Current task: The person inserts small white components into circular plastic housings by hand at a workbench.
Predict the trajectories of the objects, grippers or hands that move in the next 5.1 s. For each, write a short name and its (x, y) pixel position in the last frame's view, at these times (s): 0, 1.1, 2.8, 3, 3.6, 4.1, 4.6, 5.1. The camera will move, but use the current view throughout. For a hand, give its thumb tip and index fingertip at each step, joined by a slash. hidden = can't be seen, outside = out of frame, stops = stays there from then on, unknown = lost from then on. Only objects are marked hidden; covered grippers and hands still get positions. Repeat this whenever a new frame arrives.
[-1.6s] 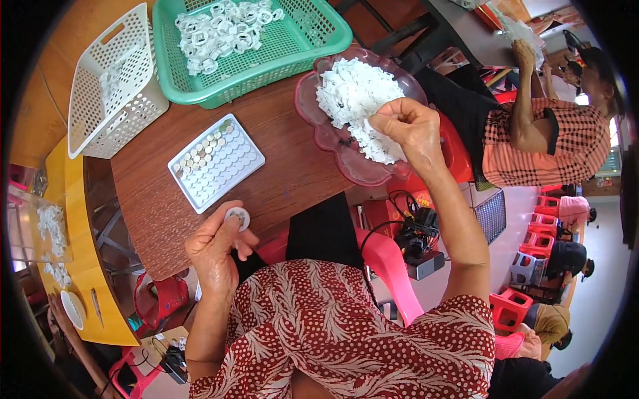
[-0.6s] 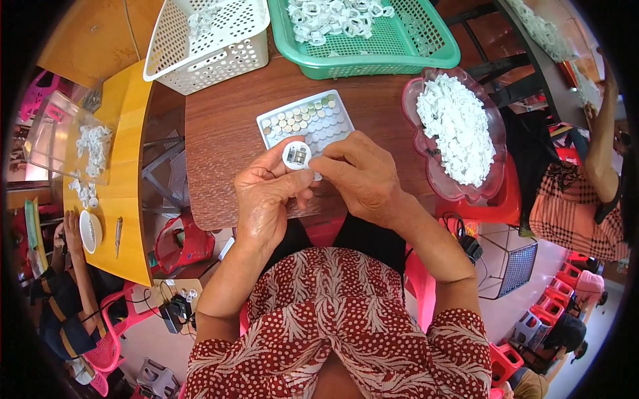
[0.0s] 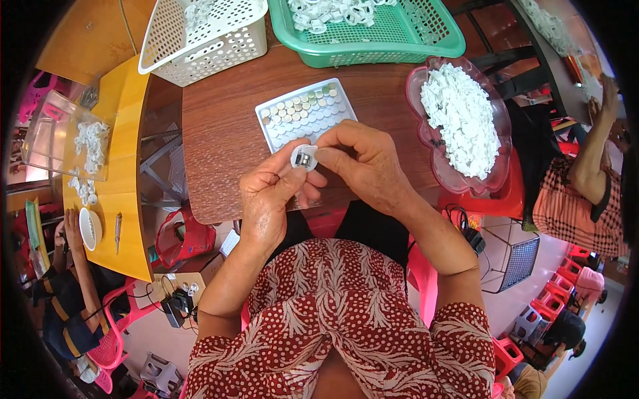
round white plastic housing: (305, 159) (300, 168) (295, 174) (292, 177) (289, 174) (173, 26) hidden hidden
small white plastic cover: (310, 151) (302, 166) (296, 173) (293, 175) (290, 172) hidden hidden hidden
left hand: (301, 166)/(306, 143) (304, 181)/(304, 151) (288, 174)/(300, 160) (285, 178)/(298, 164) (287, 177)/(294, 163) (170, 28)/(168, 16) (241, 131)/(232, 110) (255, 155)/(251, 133)
right hand: (321, 157)/(322, 152) (314, 162)/(312, 156) (304, 176)/(310, 163) (301, 180)/(307, 167) (300, 180)/(309, 176) (363, 109)/(366, 102) (376, 22)/(378, 20) (385, 19)/(383, 18)

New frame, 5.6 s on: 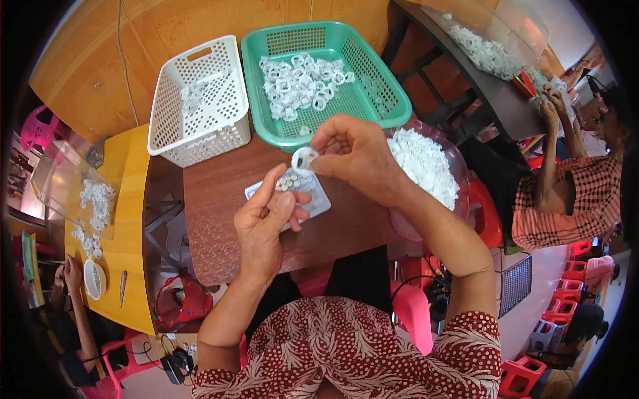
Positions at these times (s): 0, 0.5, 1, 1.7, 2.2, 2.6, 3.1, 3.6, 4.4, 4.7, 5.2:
round white plastic housing: (305, 161) (291, 234) (294, 254) (281, 257) (278, 243) (275, 238) (275, 233) (281, 234) (287, 243) (280, 238) (275, 232)
silver button battery: hidden hidden hidden hidden hidden hidden (307, 181) (286, 231) (289, 244) (281, 239) (276, 233)
left hand: (288, 193)/(284, 167) (282, 236)/(288, 217) (285, 257)/(296, 240) (268, 256)/(284, 247) (263, 241)/(281, 233) (260, 235)/(278, 228) (260, 231)/(279, 223) (272, 238)/(280, 222) (285, 250)/(285, 231) (273, 243)/(278, 228) (270, 237)/(273, 222)
right hand: (314, 165)/(317, 149) (303, 233)/(301, 222) (306, 254)/(302, 247) (315, 169)/(311, 162) (315, 174)/(314, 172) (314, 179)/(315, 177) (315, 183)/(313, 181) (295, 233)/(297, 228) (294, 243)/(299, 240) (303, 201)/(306, 196) (304, 181)/(307, 179)

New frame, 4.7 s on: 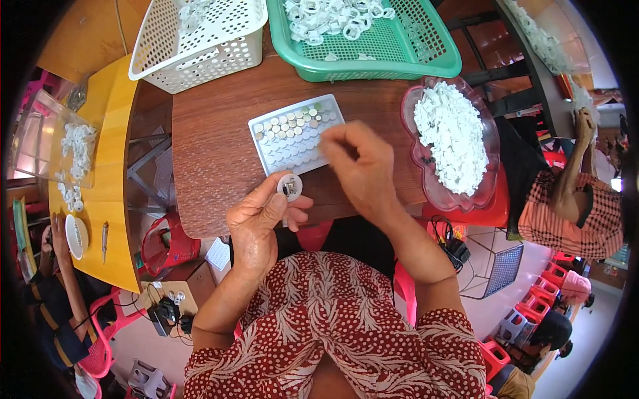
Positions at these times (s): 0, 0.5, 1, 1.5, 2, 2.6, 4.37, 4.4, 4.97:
round white plastic housing: (290, 187) (284, 179) (282, 178) (280, 176) (285, 175) (299, 193) (306, 202) stops
silver button battery: (291, 188) (285, 180) (282, 179) (281, 177) (286, 178) hidden hidden hidden hidden
silver button battery: hidden (316, 122) (321, 134) (313, 156) (304, 184) (304, 194) (310, 201) stops
left hand: (281, 193)/(287, 173) (277, 184)/(282, 165) (274, 181)/(283, 164) (290, 187)/(283, 160) (289, 188)/(286, 160) (302, 205)/(299, 176) (308, 213)/(307, 187) stops
right hand: (324, 144)/(328, 137) (325, 118)/(328, 116) (327, 141)/(331, 137) (302, 198)/(299, 190) (311, 190)/(314, 181) (313, 193)/(314, 186) (317, 203)/(318, 195) stops

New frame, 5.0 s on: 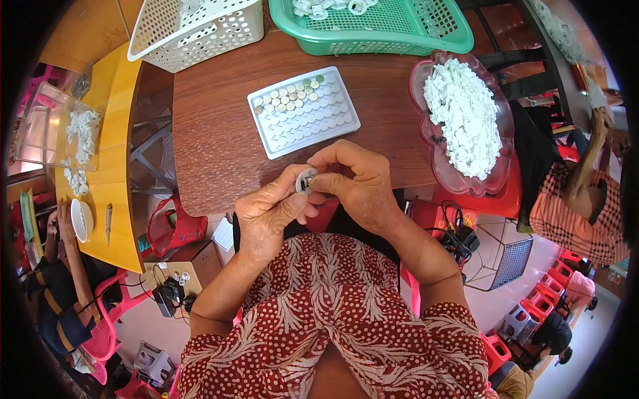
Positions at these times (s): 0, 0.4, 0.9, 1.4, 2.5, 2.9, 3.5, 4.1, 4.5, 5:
round white plastic housing: (307, 181) (302, 171) (294, 164) (294, 163) (297, 171) (298, 177) (297, 178) (302, 174) (309, 177) (285, 183)
silver button battery: (309, 181) (303, 172) (294, 165) (294, 162) hidden hidden hidden hidden hidden hidden
left hand: (307, 193)/(309, 166) (302, 182)/(303, 154) (292, 176)/(291, 148) (290, 172)/(292, 147) (287, 180)/(293, 154) (287, 183)/(293, 161) (285, 183)/(291, 162) (291, 180)/(296, 158) (298, 170)/(306, 161) (280, 174)/(282, 162)
right hand: (318, 177)/(316, 169) (313, 168)/(310, 160) (303, 163)/(305, 163) (309, 159)/(307, 161) (308, 173)/(306, 170) (307, 180)/(307, 173) (305, 184)/(305, 178) (309, 180)/(310, 175) (319, 180)/(314, 176) (405, 196)/(409, 181)

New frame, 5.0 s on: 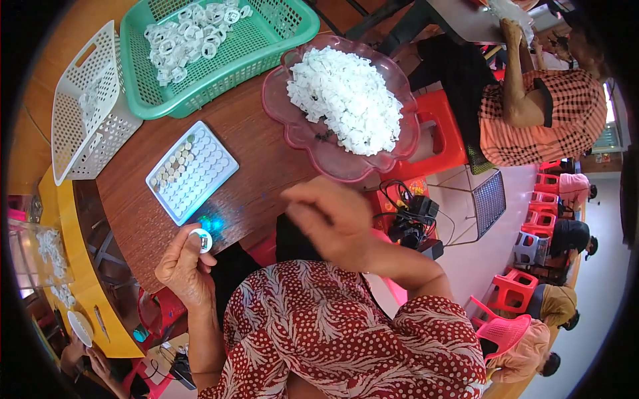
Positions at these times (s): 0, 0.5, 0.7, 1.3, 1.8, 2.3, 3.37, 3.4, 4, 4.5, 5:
round white plastic housing: (201, 240) (207, 235) (210, 234) (214, 229) (217, 226) (202, 205) (200, 218) (201, 218) (202, 222) (203, 224) (206, 227)
small white plastic cover: hidden hidden hidden (375, 108) (359, 111) (234, 213) (215, 221) (212, 219) (202, 221) (203, 223) (205, 227)
left hand: (193, 235)/(192, 224) (198, 233)/(200, 220) (203, 233)/(203, 220) (208, 230)/(207, 214) (213, 229)/(210, 211) (223, 226)/(195, 188) (190, 227)/(193, 203) (190, 227)/(193, 203) (205, 233)/(200, 207) (208, 234)/(202, 209) (210, 236)/(205, 211)
right hand: (294, 210)/(289, 196) (373, 130)/(378, 118) (375, 126)/(379, 121) (386, 111)/(385, 108) (365, 111)/(363, 110) (241, 208)/(242, 206) (221, 220)/(216, 212) (219, 216)/(214, 208) (211, 220)/(207, 216) (213, 221)/(209, 214) (216, 222)/(210, 219)

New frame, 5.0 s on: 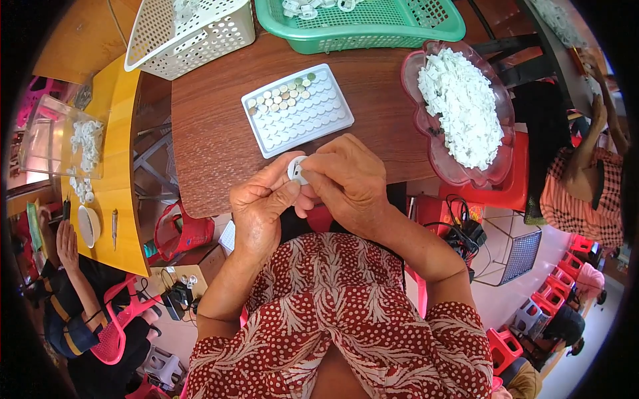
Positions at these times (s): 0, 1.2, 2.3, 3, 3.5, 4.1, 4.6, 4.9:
round white plastic housing: (299, 170) (302, 177) (302, 181) (299, 180) outside hidden hidden hidden
left hand: (298, 180)/(300, 154) (298, 176)/(306, 163) (293, 176)/(302, 167) (295, 178)/(297, 163) outside (241, 115)/(234, 91) (243, 120)/(234, 99) (239, 121)/(232, 100)
right hand: (314, 169)/(312, 164) (314, 177)/(318, 165) (311, 185)/(313, 176) (309, 181)/(317, 179) unknown

